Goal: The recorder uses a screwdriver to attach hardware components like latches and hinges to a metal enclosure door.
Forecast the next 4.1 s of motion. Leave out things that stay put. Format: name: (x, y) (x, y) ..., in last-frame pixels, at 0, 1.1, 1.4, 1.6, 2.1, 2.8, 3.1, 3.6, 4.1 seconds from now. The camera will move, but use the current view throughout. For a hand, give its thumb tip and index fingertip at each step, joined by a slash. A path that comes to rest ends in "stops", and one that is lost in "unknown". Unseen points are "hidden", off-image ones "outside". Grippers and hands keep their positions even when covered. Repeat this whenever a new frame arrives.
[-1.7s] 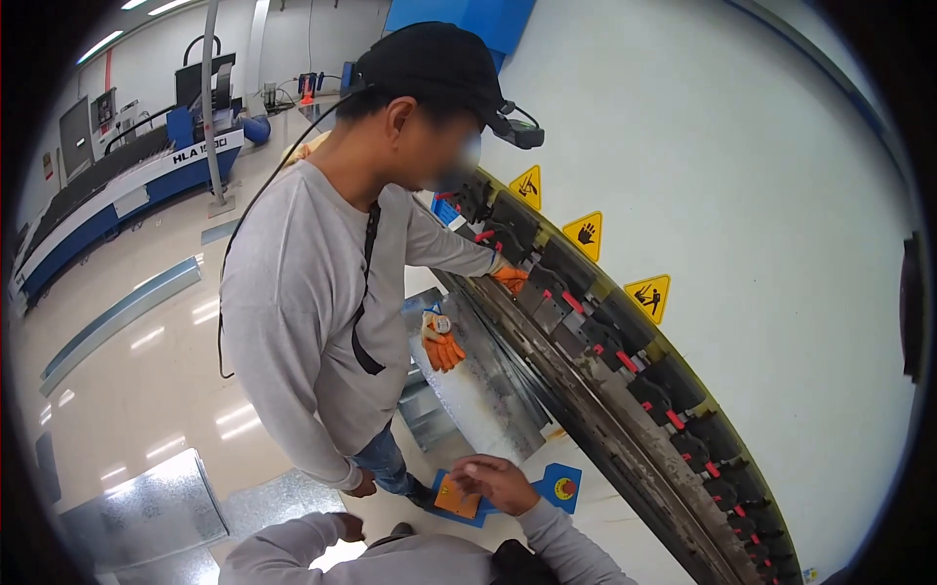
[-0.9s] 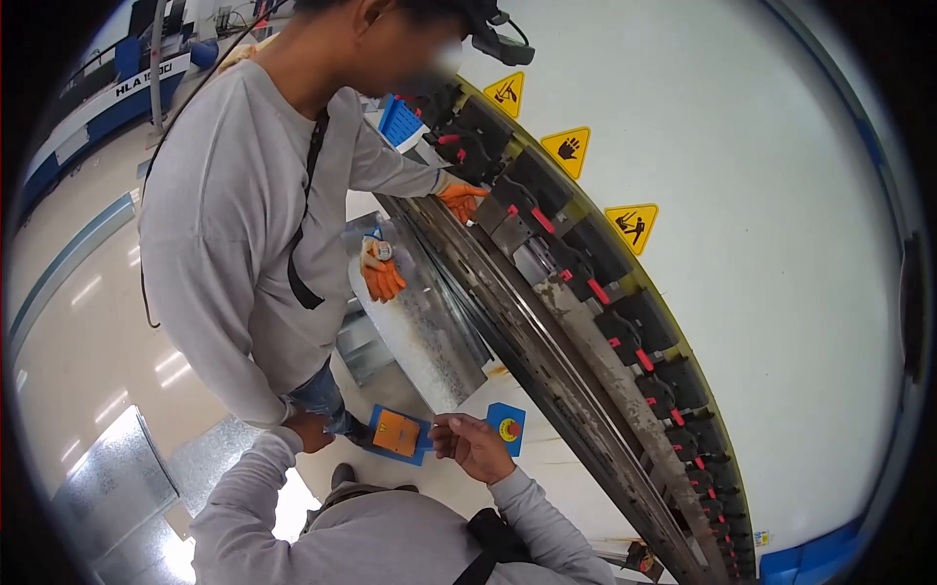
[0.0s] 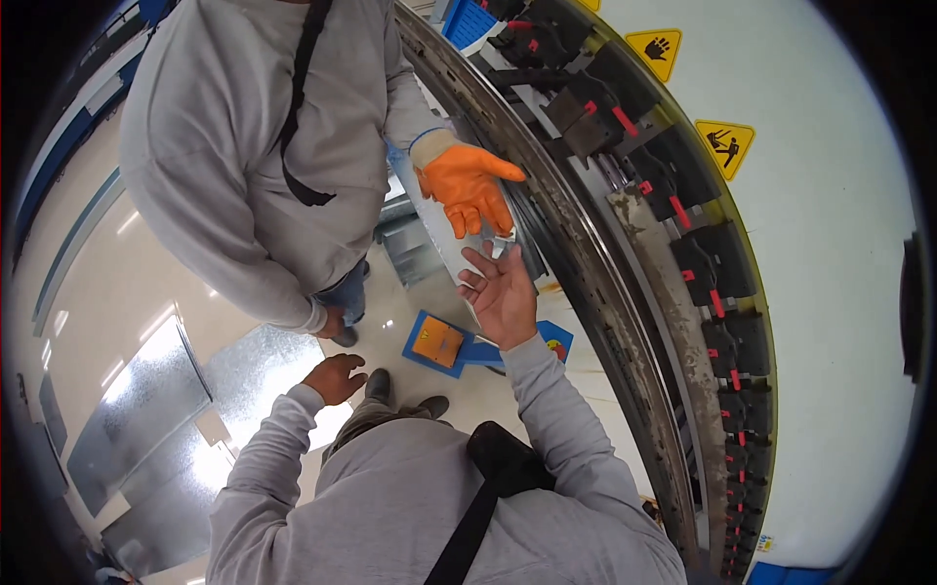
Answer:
small metal latch plate: (501, 244) (428, 447) (388, 457) (359, 450) (185, 394) (68, 364) (60, 351) (55, 282) (41, 265)
left hand: (365, 378)/(362, 363) (422, 444)/(427, 450) (382, 457)/(387, 461) (348, 453)/(355, 456) (177, 406)/(189, 399) (68, 384)/(71, 372) (64, 370)/(64, 357) (52, 301)/(59, 281) (39, 270)/(42, 266)
right hand: (519, 249)/(484, 246) (438, 442)/(439, 436) (410, 281)/(392, 265) (437, 290)/(414, 306) (210, 363)/(211, 366) unknown

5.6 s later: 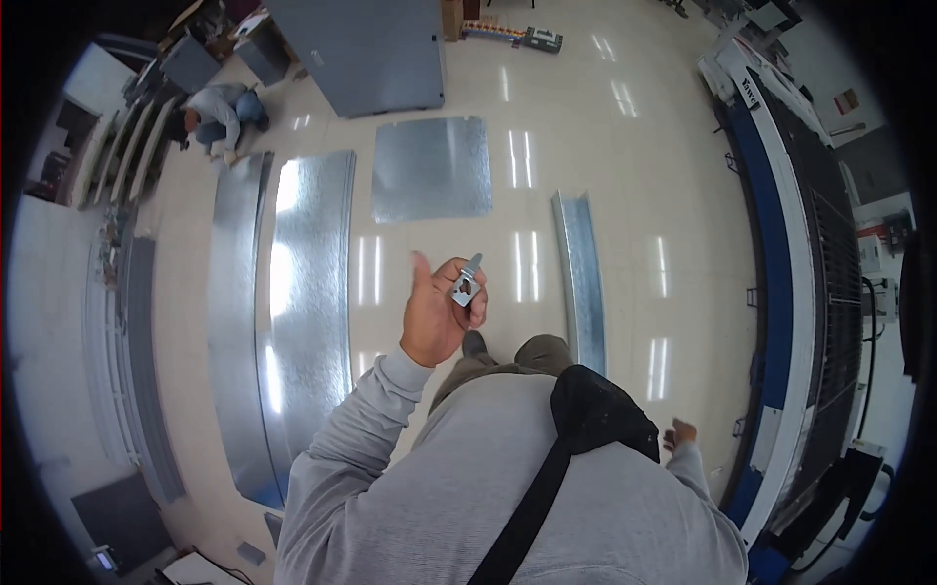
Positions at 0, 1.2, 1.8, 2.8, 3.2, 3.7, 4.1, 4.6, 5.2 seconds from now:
small metal latch plate: (467, 282) outside hidden hidden hidden hidden hidden hidden outside
left hand: (415, 254)/(477, 280) outside/(579, 2) outside unknown
right hand: (667, 414)/(666, 418) (647, 170)/(645, 176) (687, 138)/(682, 144) outside outside outside outside outside outside

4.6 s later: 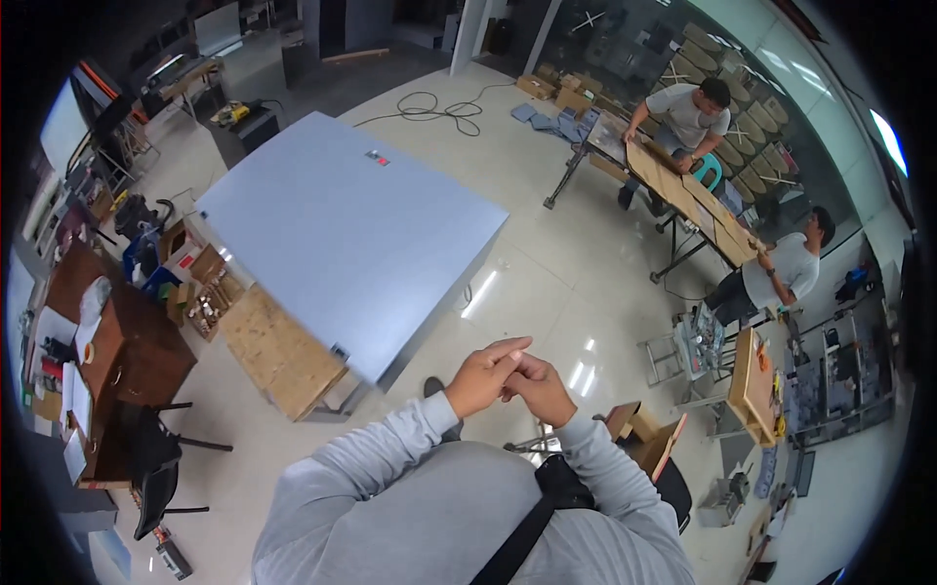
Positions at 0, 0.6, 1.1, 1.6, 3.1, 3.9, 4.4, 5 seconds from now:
small metal latch plate: hidden (528, 273) (503, 259) (454, 219) hidden (389, 151) stops
yellow and black screwdriver: hidden hidden hidden (423, 154) (372, 220) (326, 53) (254, 74) (241, 82)
gray metal enclosure door: (348, 237) (335, 224) (357, 205) (255, 270) (149, 435) (160, 406) stops
left hand: (520, 356)/(530, 347) (491, 260)/(488, 246) (513, 240)/(508, 229) (553, 182)/(493, 163) (88, 160)/(60, 198) (107, 161)/(76, 181) (110, 196)/(74, 140) (114, 190)/(77, 140)
right hand: (505, 375)/(495, 369) (528, 252)/(522, 257) (497, 236)/(496, 243) (449, 200)/(447, 207) (368, 286)/(364, 281) (292, 142)/(274, 145) (241, 112)/(224, 120) (231, 107)/(216, 123)

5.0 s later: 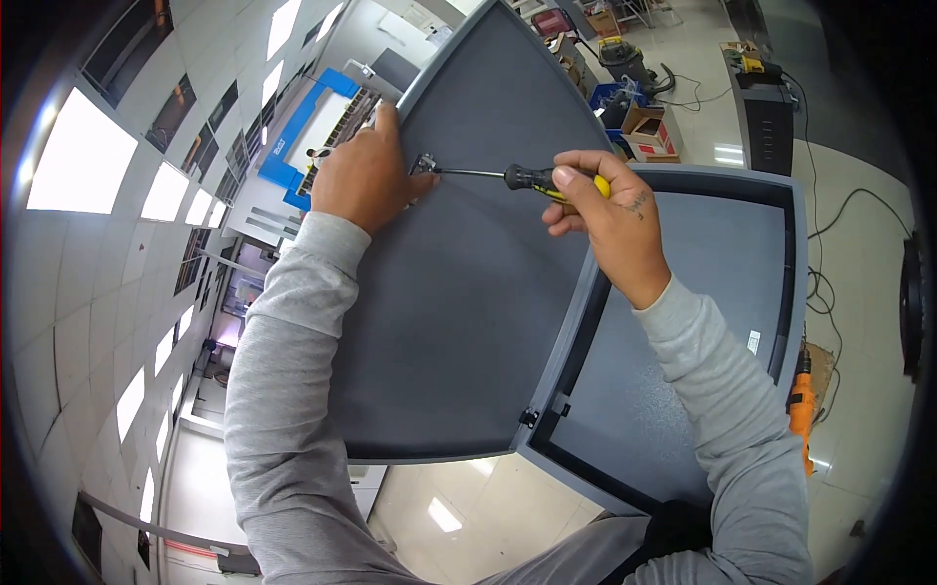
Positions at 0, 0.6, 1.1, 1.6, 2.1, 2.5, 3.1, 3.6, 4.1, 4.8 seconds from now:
yellow and black screwdriver: (527, 177) (518, 159) (512, 151) (513, 153) (518, 149) (520, 148) (526, 143) (521, 149) stops
left hand: (425, 179)/(385, 119) (411, 161)/(388, 121) (427, 175)/(384, 119) (427, 179)/(383, 117) (428, 177)/(387, 117) (429, 177)/(387, 117) (435, 175)/(417, 108) (425, 165)/(438, 162) stops
right hand: (563, 166)/(555, 163) (540, 155)/(542, 139) (532, 149)/(537, 125) (552, 147)/(537, 121) (560, 155)/(539, 113) (549, 152)/(539, 115) (553, 127)/(547, 104) (547, 131)/(541, 108) (557, 141)/(546, 116) (552, 142)/(549, 112)

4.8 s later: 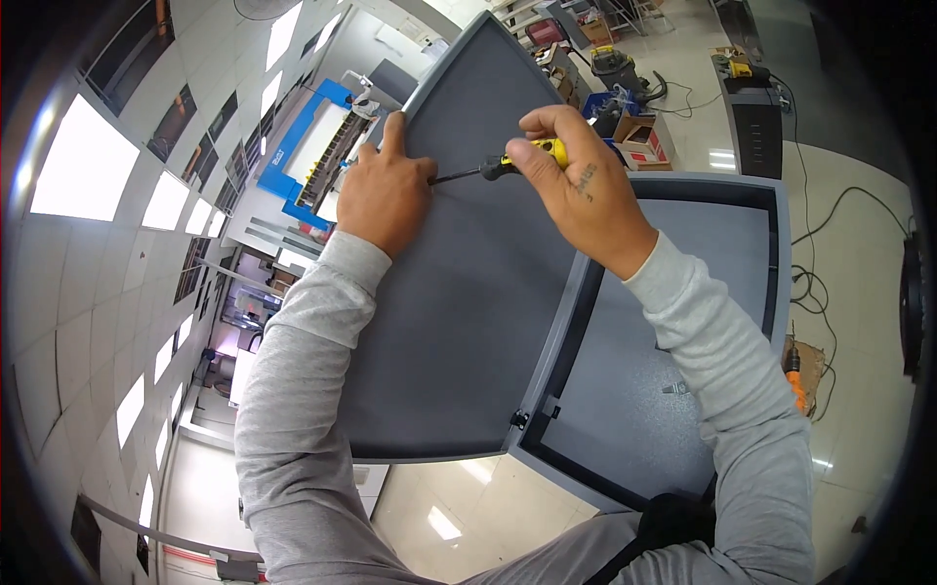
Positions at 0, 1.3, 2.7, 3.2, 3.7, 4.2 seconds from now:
right hand: (531, 156)/(528, 128) (514, 150)/(518, 133) (506, 159)/(509, 133) (520, 156)/(505, 134) stops

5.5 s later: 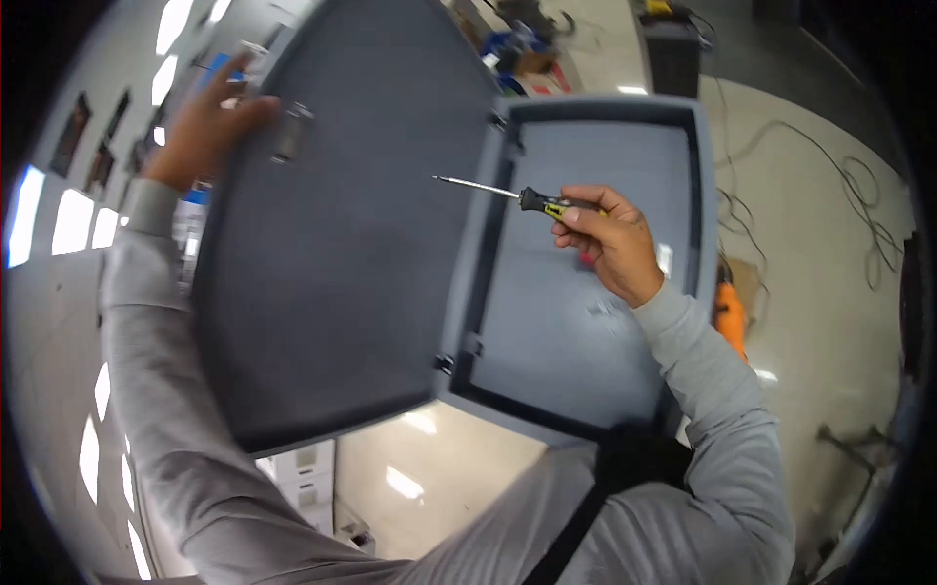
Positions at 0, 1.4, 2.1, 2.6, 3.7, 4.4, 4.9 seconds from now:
small metal latch plate: (602, 307) (595, 309) (502, 211) (392, 158) (295, 110) stops
yellow and black screwdriver: (536, 200) (579, 346) (579, 346) (579, 346) (579, 346) hidden hidden
gray metal enclosure door: (344, 234) (326, 272) (333, 226) (335, 229) (329, 224) (338, 223) (338, 224)
left hand: (273, 103)/(246, 58) (253, 130)/(267, 108) (265, 91)/(268, 114) (281, 91)/(276, 119) (292, 116)/(277, 86) (299, 133)/(286, 117) (298, 130)/(282, 120)
right hand: (571, 215)/(564, 197) (612, 316)/(605, 296) (521, 218)/(514, 210) (422, 163)/(418, 156) (331, 124)/(333, 138) (313, 141)/(299, 167) (300, 148)/(307, 157)

